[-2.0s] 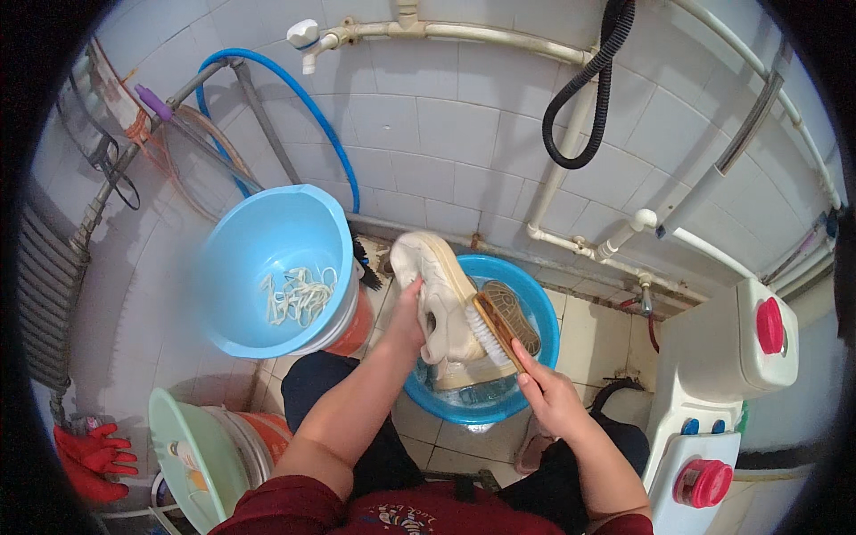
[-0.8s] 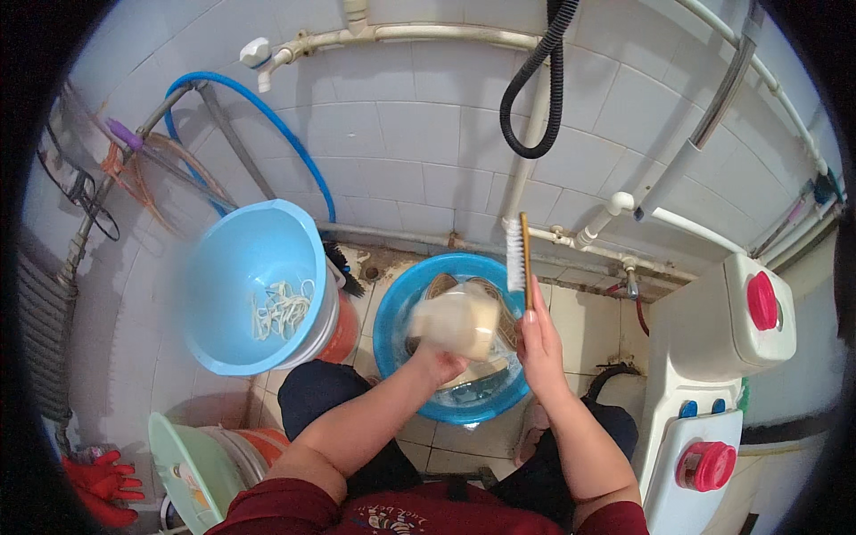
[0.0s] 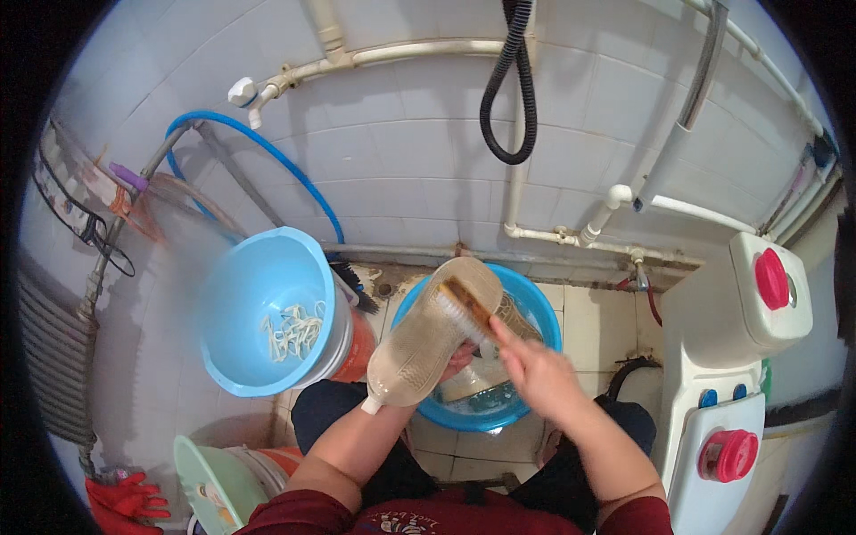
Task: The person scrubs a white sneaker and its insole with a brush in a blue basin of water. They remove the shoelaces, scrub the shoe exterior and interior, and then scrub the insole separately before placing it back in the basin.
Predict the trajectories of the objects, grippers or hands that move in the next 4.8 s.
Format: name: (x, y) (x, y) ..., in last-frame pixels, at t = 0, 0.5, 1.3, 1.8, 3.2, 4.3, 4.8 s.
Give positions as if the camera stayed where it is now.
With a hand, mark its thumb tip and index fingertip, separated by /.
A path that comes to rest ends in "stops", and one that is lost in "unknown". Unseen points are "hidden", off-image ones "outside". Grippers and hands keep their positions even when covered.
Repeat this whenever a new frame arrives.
wooden scrub brush: (469, 310) (501, 279) (440, 332) (450, 310) (491, 289) (540, 288) (522, 301)
cream platform sneaker: (428, 337) (425, 327) (442, 328) (437, 332) (470, 341) (487, 341) (473, 337)
left hand: (429, 319)/(470, 322) (443, 310)/(475, 317) (427, 305)/(456, 304) (455, 316)/(469, 317) (497, 370)/(498, 379) (484, 323)/(473, 283) (462, 301)/(470, 292)
right hand: (503, 358)/(497, 319) (519, 321)/(519, 290) (478, 374)/(469, 340) (478, 365)/(475, 322) (497, 361)/(514, 286) (489, 369)/(520, 309) (485, 372)/(525, 301)

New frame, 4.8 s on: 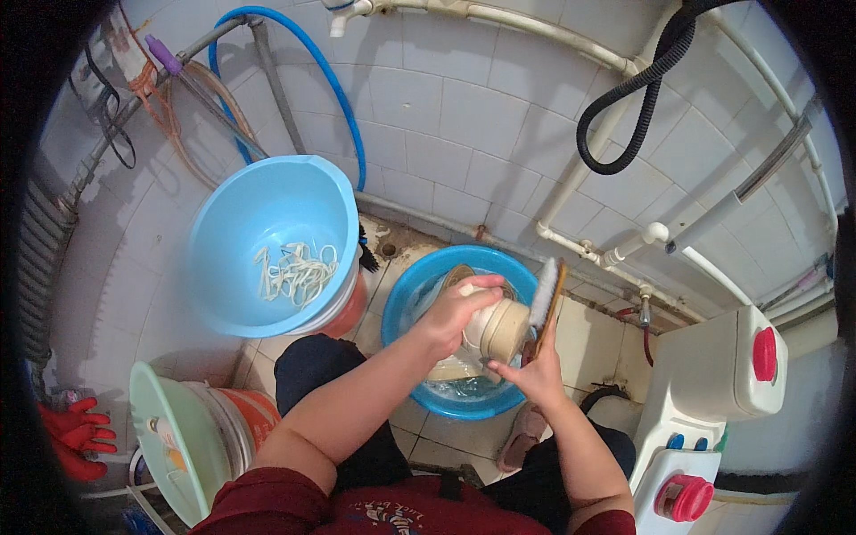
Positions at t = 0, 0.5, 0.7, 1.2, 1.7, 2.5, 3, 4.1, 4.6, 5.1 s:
wooden scrub brush: (548, 302) (507, 286) (496, 309) (500, 308) (543, 324) (576, 301) (548, 295) (571, 286) (594, 282) (580, 290)
cream platform sneaker: (492, 325) (487, 317) (473, 315) (486, 332) (518, 334) (528, 307) (494, 299) (505, 327) (469, 332) (485, 351)
left hand: (495, 286)/(499, 279) (475, 283)/(474, 283) (460, 276)/(465, 278) (478, 285)/(473, 309) (504, 327)/(497, 344) (496, 289)/(517, 294) (483, 284)/(502, 289) (492, 315)/(494, 315) (461, 328)/(460, 327) (466, 341)/(464, 316)
right hand: (493, 363)/(550, 303) (523, 327)/(525, 296) (514, 353)/(515, 320) (525, 345)/(521, 322) (536, 340)/(505, 335) (517, 342)/(536, 314) (537, 337)/(569, 300) (574, 313)/(580, 292) (598, 299)/(588, 285) (585, 305)/(576, 293)

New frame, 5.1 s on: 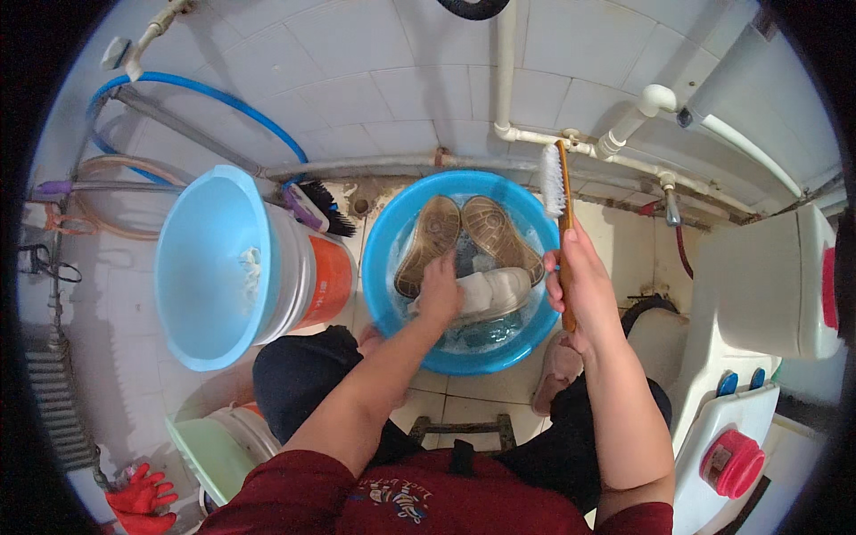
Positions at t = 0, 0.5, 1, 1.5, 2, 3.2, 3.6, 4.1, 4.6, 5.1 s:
wooden scrub brush: (562, 207) (565, 224) (561, 216) (553, 227) (545, 221) (441, 222) (411, 241) (443, 237) (513, 236) (503, 193)
cream platform sneaker: (484, 293) (478, 293) (471, 285) (448, 283) (456, 275) (438, 289) stops
bunch of white shoelaces: (250, 273) (250, 273) (250, 273) (250, 273) (250, 273) (250, 273) (268, 272) (211, 232) (428, 245) (464, 248)
left hand: (461, 285)/(452, 257) (492, 320)/(494, 274) (473, 308)/(463, 265) (458, 304)/(446, 270) (445, 292)/(443, 267) (316, 201)/(324, 195) (298, 289)/(284, 250) (226, 223)/(228, 190) (394, 220)/(420, 169) (446, 204)/(469, 217)
right hand: (570, 231)/(560, 212) (575, 242)/(567, 234) (569, 233)/(564, 223) (561, 249)/(559, 236) (556, 250)/(553, 237) (458, 245)/(451, 242) (426, 263)/(425, 252) (437, 267)/(437, 266) (504, 233)/(456, 216) (466, 237)/(458, 227)

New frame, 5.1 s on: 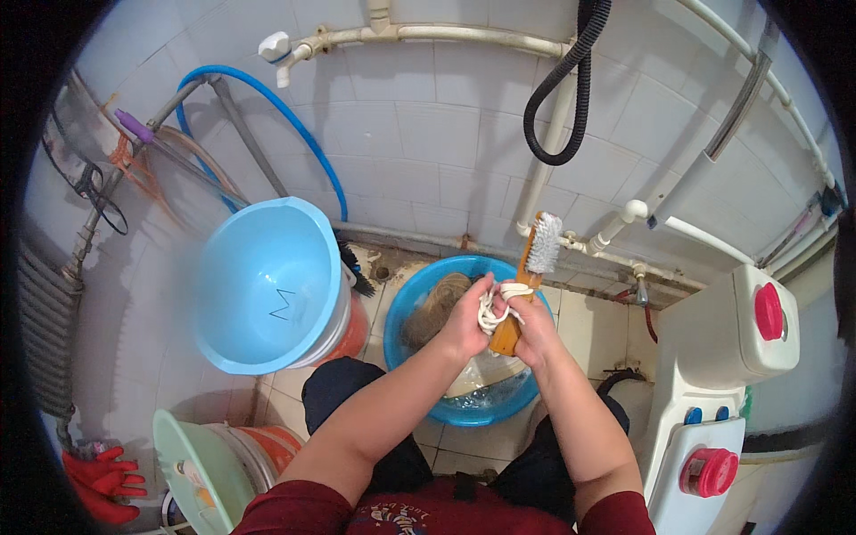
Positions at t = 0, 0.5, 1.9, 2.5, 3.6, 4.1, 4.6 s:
wooden scrub brush: (532, 269) (564, 280) (584, 281) (532, 309) (528, 308) (508, 302) (511, 301)
bunch of white shoelaces: (499, 305) (499, 320) (503, 338) (470, 364) stops
left hand: (488, 273)/(503, 285) (467, 292)/(471, 305) (504, 348)/(504, 354) (437, 349)/(431, 320) (440, 308)/(437, 306) (384, 242)/(383, 241) (372, 264)/(369, 255)
right hand: (504, 297)/(499, 289) (541, 302)/(538, 292) (563, 301)/(550, 290) (521, 337)/(515, 334) (524, 334)/(515, 333) (501, 328)/(494, 326) (502, 328)/(496, 324)

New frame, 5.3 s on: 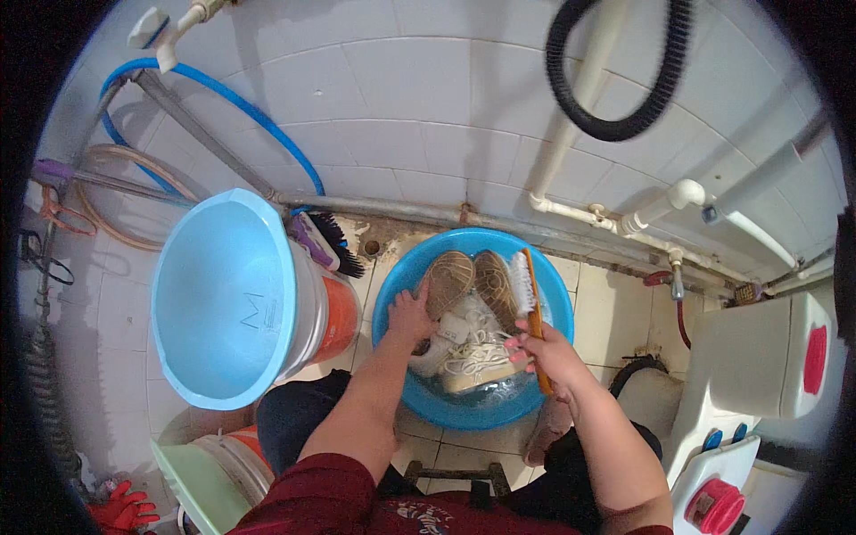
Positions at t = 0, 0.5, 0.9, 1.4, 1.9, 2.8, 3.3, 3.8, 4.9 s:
wooden scrub brush: (530, 300) (532, 287) (566, 308) (562, 286) (588, 274) (578, 269) (561, 272) (589, 269) (621, 273)
white sneaker with brown sole: (445, 285) (440, 276) (476, 307) (484, 285) (535, 277) (522, 273) (511, 284) (538, 284) (554, 269)
white and blue insole: hidden hidden (472, 294) (464, 304) (500, 294) (509, 302) (487, 299) (479, 289) (447, 284)
left hand: (437, 328)/(421, 279) (399, 290)/(440, 284) (422, 337)/(484, 321) (445, 306)/(478, 302) (483, 330)/(486, 301) (505, 311)/(491, 301) (479, 294)/(479, 294) (453, 296)/(467, 299) (473, 336)/(463, 282)
right hand: (522, 337)/(518, 325) (502, 315)/(505, 302) (511, 365)/(522, 321) (501, 335)/(526, 283) (535, 304)/(577, 282) (530, 312)/(550, 282) (532, 305)/(548, 282) (565, 291)/(573, 278) (586, 309)/(578, 290)

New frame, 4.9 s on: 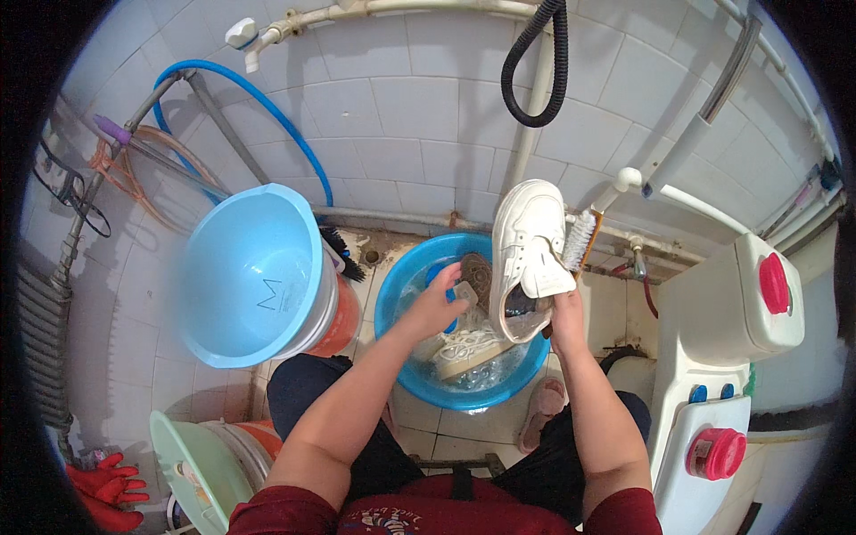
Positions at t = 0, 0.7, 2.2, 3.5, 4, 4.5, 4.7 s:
wooden scrub brush: (580, 246) (559, 271) (572, 268) (515, 266) (542, 272) (550, 283) (553, 286)
white sneaker with brown sole: (530, 259) (441, 330) (420, 355) stops
white sneaker with brown sole: (477, 278) (477, 278) (511, 261) (549, 240) (512, 245) (439, 266) (422, 297)
white and blue insole: hidden hidden hidden hidden (503, 304) (524, 331) (518, 317)
left hand: (466, 303)/(456, 264) (438, 327)/(413, 304) (501, 307)/(463, 308) (454, 299)/(457, 262) (434, 283)/(448, 272) (400, 279)/(409, 280) (396, 298)/(401, 303)
right hand: (556, 276)/(549, 266) (534, 283)/(541, 280) (555, 288)/(555, 282) (487, 302)/(480, 292) (515, 286)/(504, 282) (527, 312)/(524, 303) (530, 310)/(525, 300)

